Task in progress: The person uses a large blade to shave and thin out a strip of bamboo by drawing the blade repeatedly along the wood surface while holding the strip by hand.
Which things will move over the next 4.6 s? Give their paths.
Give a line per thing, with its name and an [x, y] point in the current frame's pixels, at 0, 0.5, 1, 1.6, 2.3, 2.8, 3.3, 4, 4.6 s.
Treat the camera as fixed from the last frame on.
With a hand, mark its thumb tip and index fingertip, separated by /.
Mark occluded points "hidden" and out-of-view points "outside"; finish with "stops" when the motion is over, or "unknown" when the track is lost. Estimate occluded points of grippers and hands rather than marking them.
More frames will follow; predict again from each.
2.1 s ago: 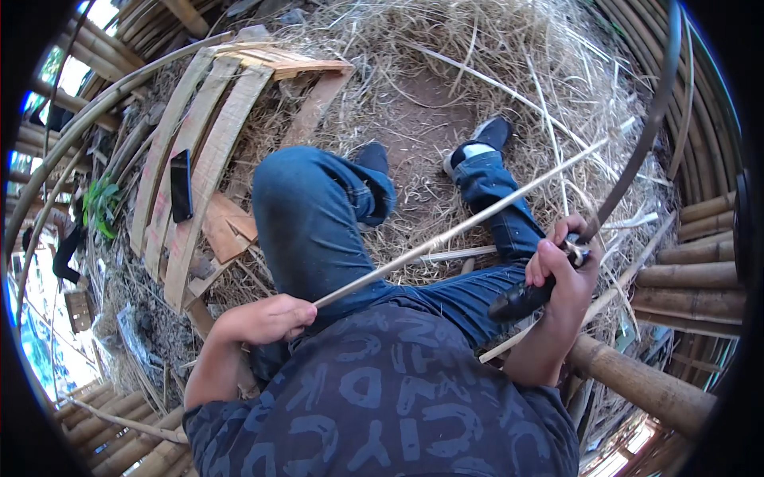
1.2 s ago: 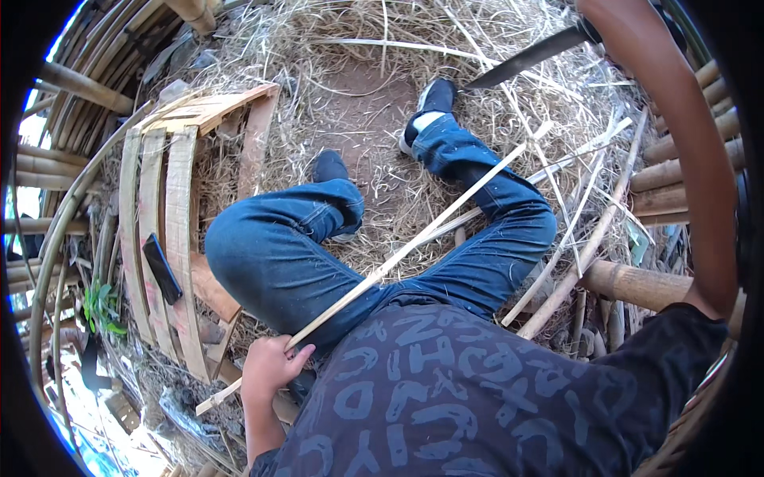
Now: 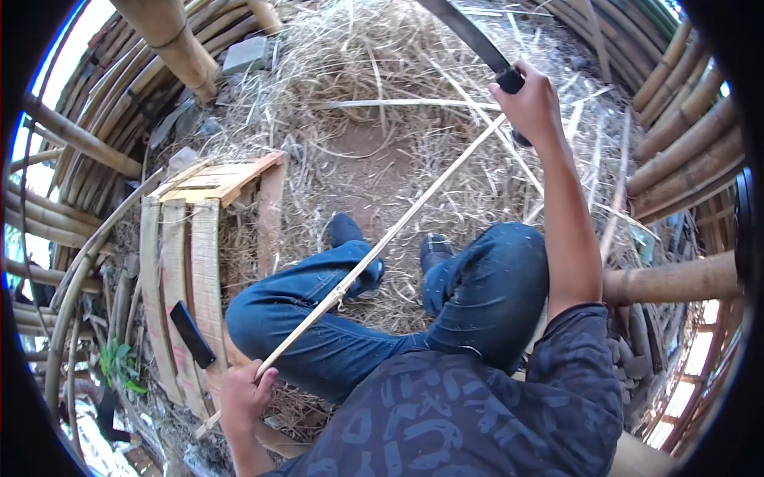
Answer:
machete with black handle: [475, 39] [416, 65] [286, 207] [288, 243] [309, 100] [276, 202] [343, 56] [350, 77] [374, 72]
long thin bamboo strip: [370, 256] [295, 232] [311, 235] [320, 234] [315, 231] [315, 233] [325, 224] [332, 227] [333, 232]
left hand: [278, 370]/[265, 380] [275, 371]/[277, 390] [315, 363]/[318, 379] [321, 372]/[323, 381] [323, 372]/[327, 385] [320, 373]/[326, 385] [319, 373]/[321, 385] [323, 384]/[327, 395] [317, 384]/[321, 398]
right hand: [494, 86]/[506, 76] [447, 127]/[457, 125] [371, 196]/[375, 172] [351, 181]/[348, 179] [378, 140]/[381, 130] [348, 156]/[355, 153] [413, 98]/[414, 95] [426, 106]/[429, 102] [443, 104]/[447, 100]

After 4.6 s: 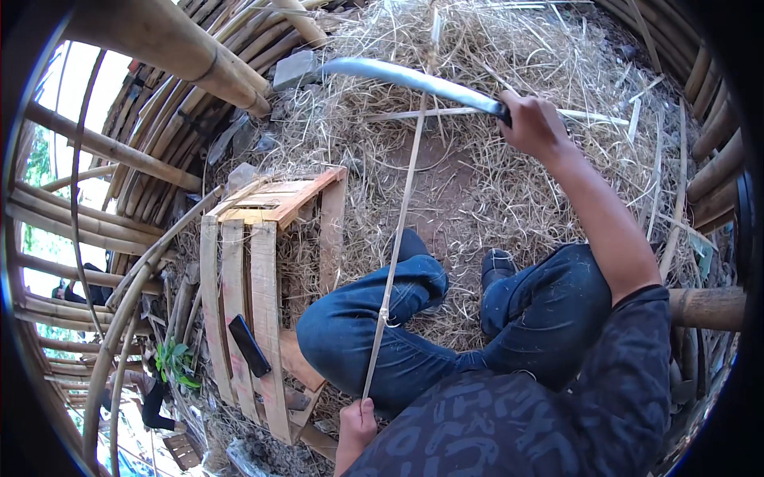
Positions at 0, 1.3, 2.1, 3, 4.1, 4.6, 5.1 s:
machete with black handle: [430, 85] [366, 137] [336, 119] [399, 121] [376, 272] [398, 234] [452, 137]
long thin bamboo strip: [396, 250] [398, 242] [423, 232] [383, 239] [406, 272] [410, 265] [444, 286]
left hand: [368, 398]/[370, 411] [376, 396]/[376, 415] [371, 393]/[381, 398] [377, 391]/[379, 412] [378, 392]/[374, 418] [377, 390]/[370, 416] [384, 391]/[372, 416]
right hand: [505, 116]/[509, 112] [460, 167]/[468, 158] [451, 135]/[454, 126] [473, 128]/[477, 125] [445, 256]/[444, 249] [464, 216]/[464, 210] [509, 175]/[514, 170]

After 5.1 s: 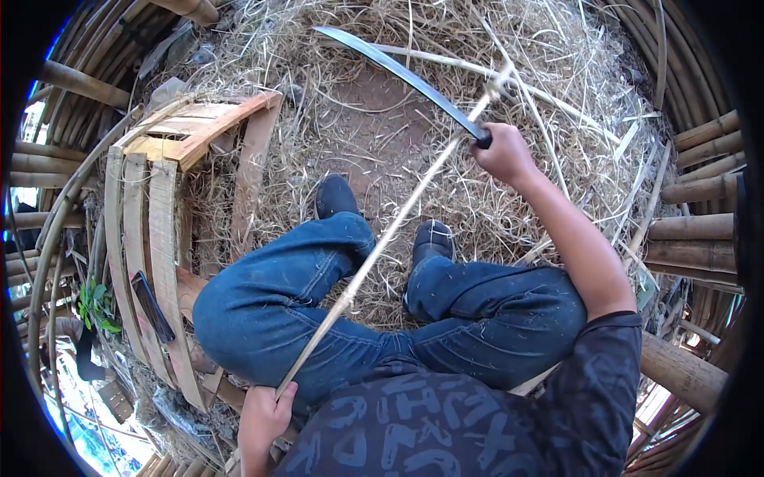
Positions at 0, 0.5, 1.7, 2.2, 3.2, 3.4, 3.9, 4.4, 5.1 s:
machete with black handle: [418, 83] [316, 180] [344, 208] [360, 188] [408, 151] [338, 192] [392, 173] [408, 174] [384, 187]
long thin bamboo strip: [370, 262] [336, 253] [321, 284] [330, 260] [336, 257] [329, 269] [347, 273] [343, 273] [335, 285]
left hand: [293, 382]/[282, 405] [288, 391]/[284, 413] [270, 349]/[259, 359] [261, 342]/[250, 352] [266, 338]/[251, 349] [274, 342]/[259, 350] [288, 353]/[275, 363] [267, 372]/[256, 383] [254, 392]/[246, 404]
right hand: [477, 147]/[482, 142] [404, 199]/[412, 189] [391, 269]/[401, 267] [414, 234]/[425, 230] [421, 219]/[426, 217] [393, 240]/[397, 232] [429, 228]/[436, 223] [436, 228]/[444, 226] [430, 241]/[433, 234]

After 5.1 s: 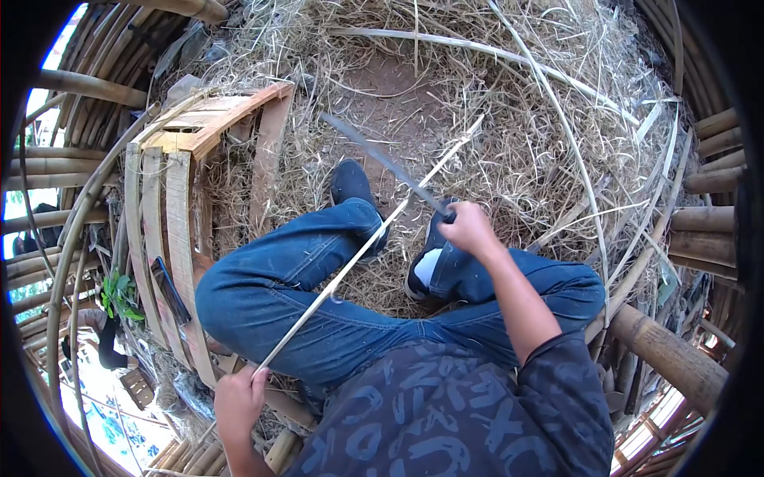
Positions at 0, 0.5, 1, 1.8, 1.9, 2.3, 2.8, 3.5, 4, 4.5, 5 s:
machete with black handle: [396, 171] [432, 101] [449, 98] [487, 86] [489, 102] [393, 149] [491, 85] [512, 85] [356, 252] outside outside
long thin bamboo strip: [346, 268] [364, 232] [372, 235] [364, 239] [360, 240] [352, 222] [365, 218] [369, 217] [367, 182] [363, 184] [337, 172]
left hand: [262, 372]/[254, 384] [279, 374]/[276, 381] [287, 363]/[282, 376] [281, 357]/[276, 371] [281, 358]/[276, 373] [281, 355]/[278, 367] [282, 356]/[276, 369] [289, 347]/[280, 362] [298, 352]/[299, 357] [299, 345]/[302, 353] [292, 350]/[296, 359]
right hand: [443, 224]/[447, 217] [487, 168]/[498, 169] [517, 167]/[528, 166] [507, 169]/[514, 172] [489, 178]/[494, 182] [454, 222]/[467, 208] [497, 158]/[501, 158] [504, 194]/[506, 201] [492, 295]/[509, 277] [592, 114]/[593, 96] [593, 82]/[605, 94]

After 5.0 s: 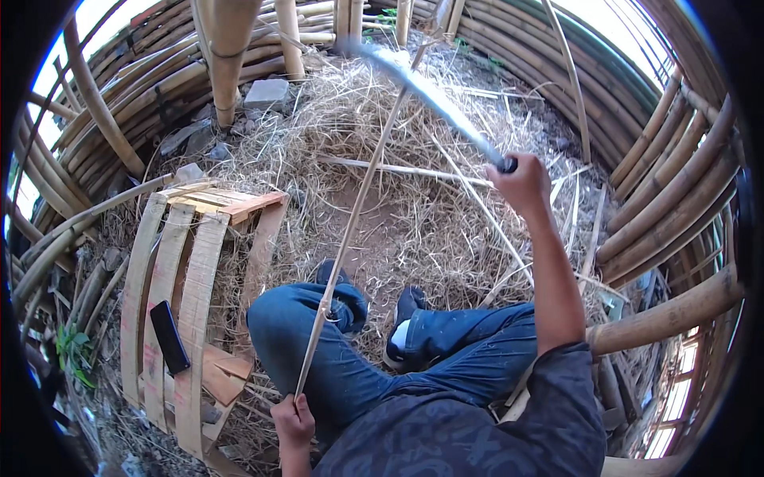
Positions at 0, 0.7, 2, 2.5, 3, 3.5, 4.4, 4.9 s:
machete with black handle: [442, 107] [323, 270] [425, 94] [333, 189] [343, 152] [379, 64] [321, 124] [310, 152]
long thin bamboo strip: [344, 248] [347, 247] [372, 214] [336, 220] [350, 200] [360, 181] [354, 179] [340, 194]
left hand: [301, 392]/[301, 407] [318, 404]/[325, 426] [329, 391]/[335, 397] [338, 381]/[346, 409] [336, 382]/[342, 398] [329, 378]/[341, 394] [330, 377]/[342, 407] [330, 380]/[346, 408]
right hand: [489, 171]/[498, 175] [406, 238]/[411, 226] [439, 161]/[440, 159] [391, 176]/[394, 166] [385, 192]/[391, 188] [417, 116]/[421, 118] [390, 149]/[394, 144] [372, 163]/[376, 157]

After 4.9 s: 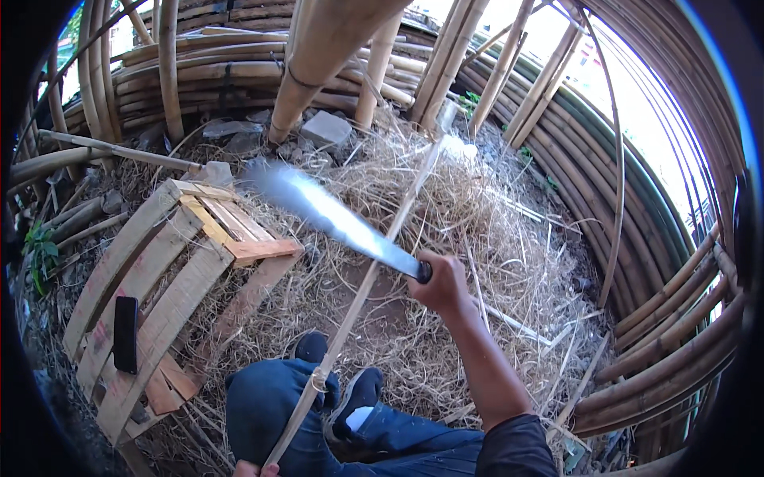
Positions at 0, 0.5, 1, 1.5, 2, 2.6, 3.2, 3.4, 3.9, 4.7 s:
machete with black handle: [352, 233] [334, 235] [327, 270] [406, 207] [436, 183] [341, 240] [359, 229] [452, 196] [356, 328] [444, 216]
long thin bamboo strip: [364, 290] [345, 300] [330, 311] [348, 325] [351, 307] [324, 296] [347, 304] [370, 311] [367, 303] [384, 322]
right hand: [410, 274]/[417, 268] [384, 298]/[392, 296] [399, 328]/[407, 321] [452, 266]/[452, 268] [428, 253]/[429, 257] [413, 283]/[417, 277] [432, 268]/[436, 269] [453, 260]/[455, 261] [435, 322]/[441, 310] [461, 284]/[464, 286]

